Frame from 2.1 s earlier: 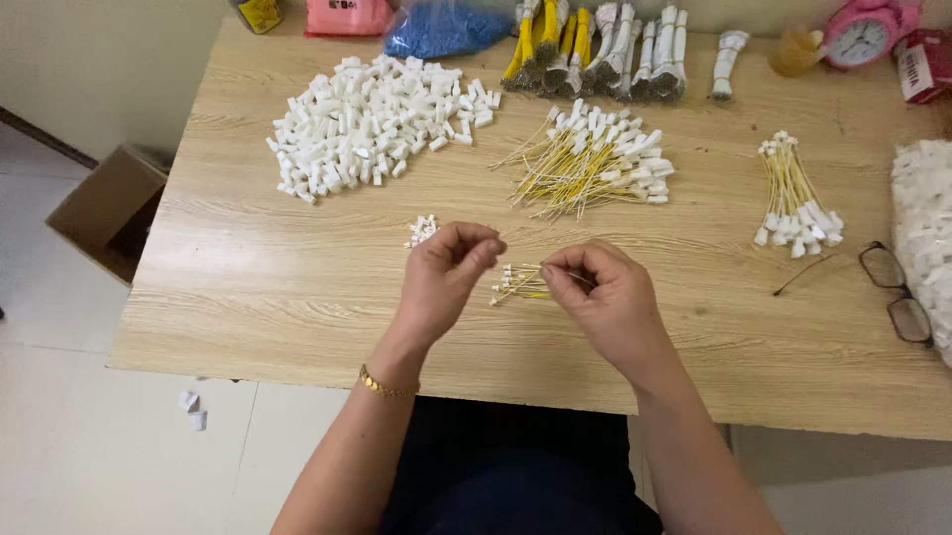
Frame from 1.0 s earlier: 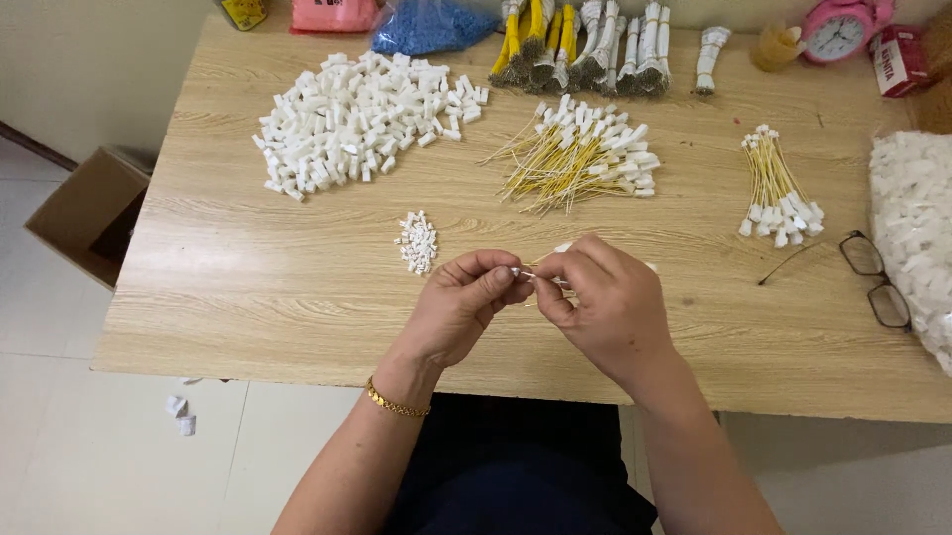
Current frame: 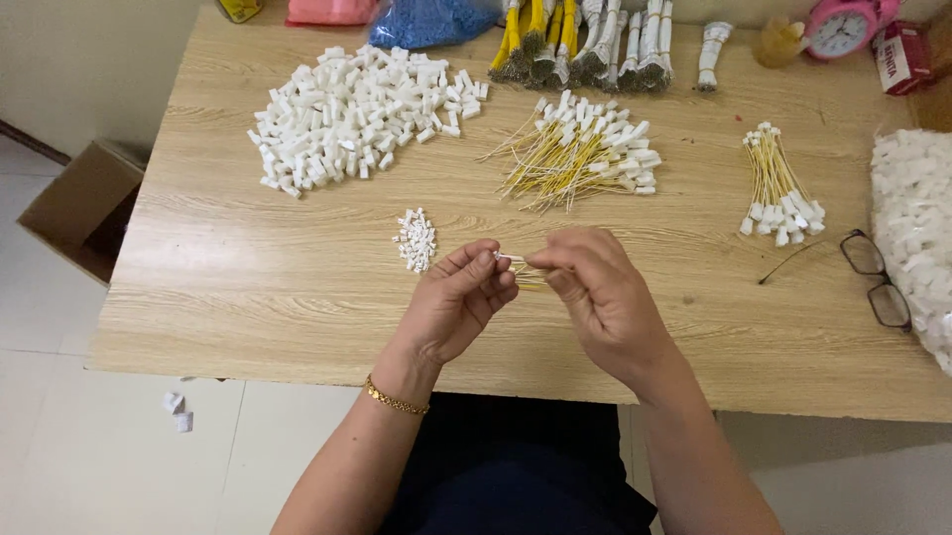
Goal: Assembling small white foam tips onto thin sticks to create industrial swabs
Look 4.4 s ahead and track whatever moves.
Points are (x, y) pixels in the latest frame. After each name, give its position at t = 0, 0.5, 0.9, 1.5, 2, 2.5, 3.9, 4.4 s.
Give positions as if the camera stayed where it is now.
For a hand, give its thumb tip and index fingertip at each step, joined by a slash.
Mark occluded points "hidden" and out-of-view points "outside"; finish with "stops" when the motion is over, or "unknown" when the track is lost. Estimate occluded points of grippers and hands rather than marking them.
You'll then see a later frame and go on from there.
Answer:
thin yellow and white stick with white tip: (521, 260) (525, 267) (531, 259) (536, 268) (538, 272) (535, 260) hidden hidden
small white tip: (495, 256) (509, 259) (510, 256) (521, 265) (527, 271) hidden hidden hidden
left hand: (488, 256)/(497, 246) (502, 259)/(508, 249) (502, 259)/(507, 247) (513, 267)/(518, 256) (523, 271)/(526, 260) (514, 269)/(519, 260) (501, 232)/(503, 219) (547, 184)/(551, 152)
right hand: (550, 267)/(527, 259) (522, 282)/(521, 283) (537, 271)/(530, 269) (539, 269)/(536, 277) (538, 276)/(544, 282) (530, 269)/(536, 268) (594, 118)/(585, 112) (628, 154)/(620, 131)

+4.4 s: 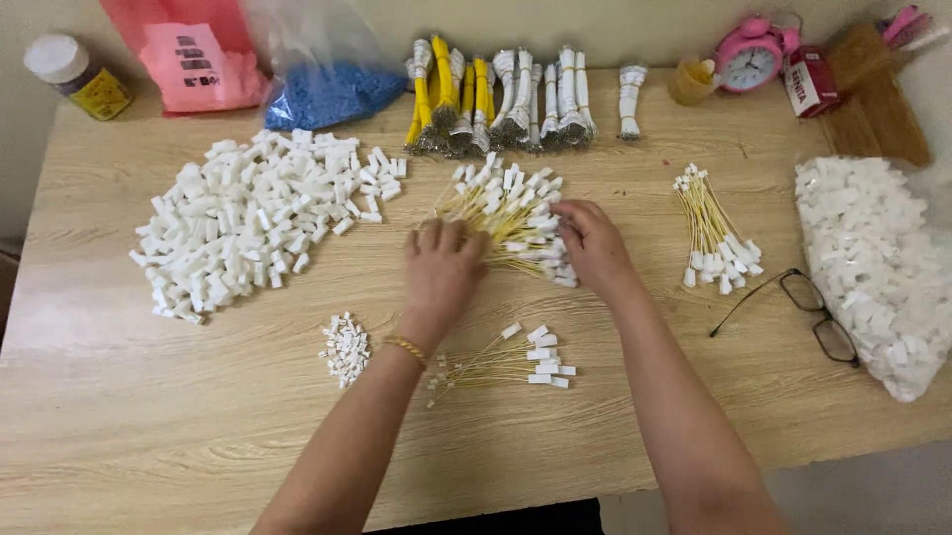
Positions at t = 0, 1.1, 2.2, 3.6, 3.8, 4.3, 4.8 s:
thin yellow and white stick with white tip: hidden hidden (482, 423) (489, 382) (493, 383) (498, 390) (498, 391)
left hand: (484, 271)/(483, 238) (431, 351)/(430, 323) (392, 443)/(397, 437) (346, 313)/(340, 311) (361, 318)/(352, 316) (434, 370)/(435, 345) (443, 380)/(444, 357)
right hand: (564, 230)/(552, 207) (495, 231)/(499, 220) (557, 430)/(559, 418) (471, 385)/(473, 384) (467, 387)/(471, 384) (472, 414)/(480, 413) (471, 416)/(477, 423)

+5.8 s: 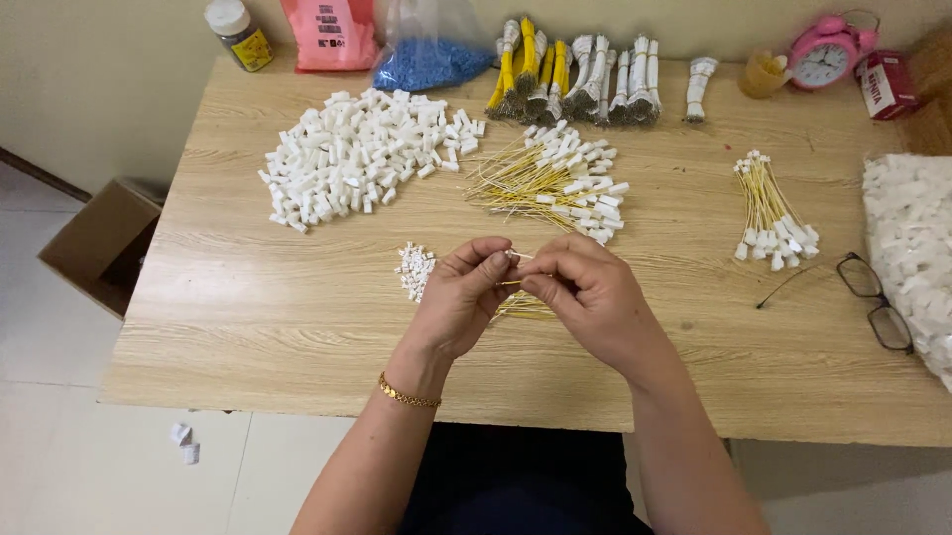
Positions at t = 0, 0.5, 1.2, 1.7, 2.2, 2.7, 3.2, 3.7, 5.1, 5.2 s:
thin yellow and white stick with white tip: (528, 265) (535, 240) (543, 253) (546, 258) (550, 263) hidden hidden hidden hidden hidden
small white tip: (509, 253) (506, 237) (521, 254) (525, 257) (533, 261) hidden hidden hidden hidden hidden
left hand: (501, 257)/(507, 244) (500, 240)/(506, 227) (512, 260)/(515, 245) (516, 262)/(521, 250) (528, 263)/(531, 253) (504, 288)/(507, 282) (492, 291)/(495, 281) (493, 287)/(498, 279) (518, 269)/(527, 270) (508, 278)/(516, 274)
right hand: (526, 277)/(521, 273) (541, 270)/(527, 243) (543, 265)/(547, 261) (547, 264)/(550, 266) (543, 265)/(547, 266) (574, 257)/(572, 247) (567, 211)/(575, 203) (538, 205)/(542, 197) (545, 258)/(551, 229) (574, 248)/(580, 222)

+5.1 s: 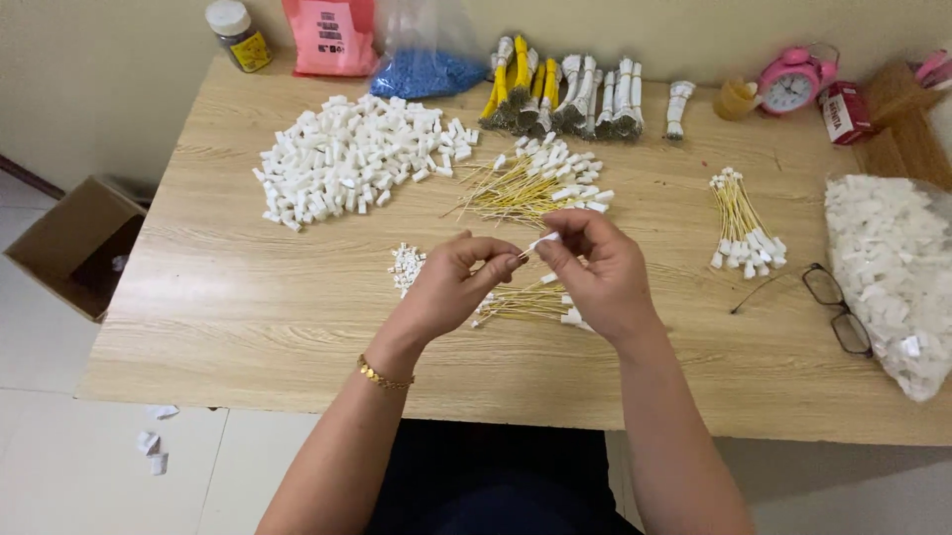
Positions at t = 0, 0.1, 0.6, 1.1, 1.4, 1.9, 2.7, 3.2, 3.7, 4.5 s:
thin yellow and white stick with white tip: (524, 253) (531, 251) (512, 262) (508, 257) (515, 252) (513, 260) (516, 260) (499, 249) (511, 253) (524, 281)
left hand: (517, 258)/(526, 260) (507, 267)/(514, 264) (493, 271)/(499, 269) (493, 266)/(495, 261) (487, 257)/(490, 249) (487, 259)/(488, 259) (478, 282)/(479, 285) (421, 248)/(418, 248) (464, 248)/(461, 240) (474, 271)/(486, 265)
right hand: (543, 248)/(549, 221) (571, 238)/(577, 214) (526, 262)/(521, 249) (511, 256)/(508, 259) (512, 253)/(511, 255) (504, 261)/(504, 257) (505, 258)/(502, 261) (490, 247)/(489, 248) (496, 251)/(494, 256) (501, 272)/(506, 277)

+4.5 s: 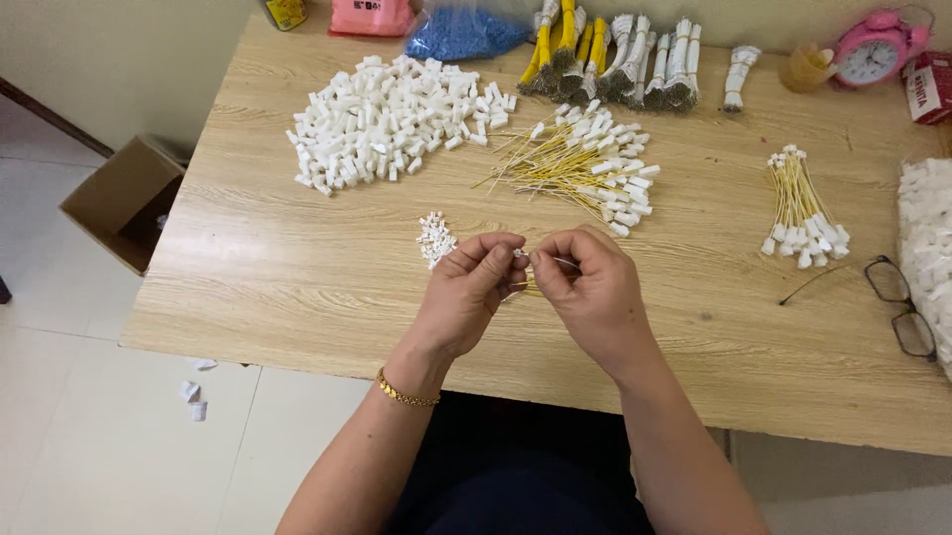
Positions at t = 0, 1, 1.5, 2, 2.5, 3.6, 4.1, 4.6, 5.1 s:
thin yellow and white stick with white tip: (558, 260) (560, 255) (559, 254) (541, 241) (539, 246) (549, 250) (556, 253) (543, 248) hidden
left hand: (505, 248)/(518, 242) (507, 247)/(522, 240) (513, 249)/(523, 238) (509, 239)/(519, 233) (508, 238)/(519, 232) (516, 243)/(525, 235) (528, 247)/(537, 240) (522, 216)/(523, 211) (546, 130)/(529, 131)
right hand: (534, 250)/(539, 256) (538, 244)/(543, 251) (541, 247)/(549, 250) (546, 234)/(537, 230) (537, 245)/(535, 239) (544, 246)/(548, 255) (550, 248)/(557, 256) (546, 254)/(552, 252) (535, 256)/(541, 256)

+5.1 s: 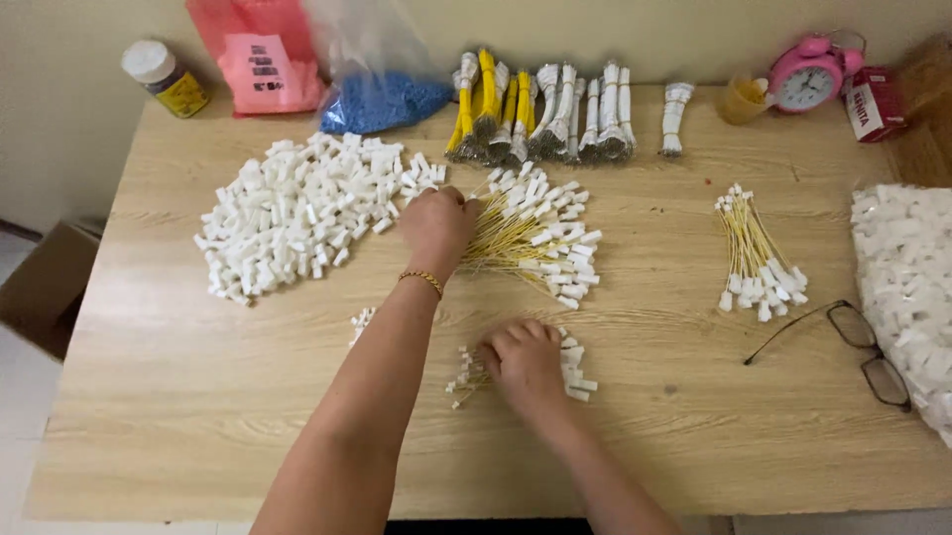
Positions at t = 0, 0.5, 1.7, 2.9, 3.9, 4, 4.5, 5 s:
thin yellow and white stick with white tip: hidden (466, 197) (489, 399) (486, 370) (496, 407) (498, 412) (498, 418) (485, 412)
left hand: (479, 205)/(462, 206) (434, 165)/(429, 159) (438, 421)/(442, 414) (379, 309)/(367, 309) (440, 373)/(459, 373) (441, 377)/(461, 376) (446, 382)/(465, 384) (444, 369)/(458, 371)
right hand: (481, 350)/(489, 347) (500, 337)/(497, 331) (545, 382)/(560, 369) (464, 369)/(469, 367) (473, 422)/(476, 417) (471, 427)/(474, 422) (475, 428)/(478, 433) (461, 435)/(459, 422)

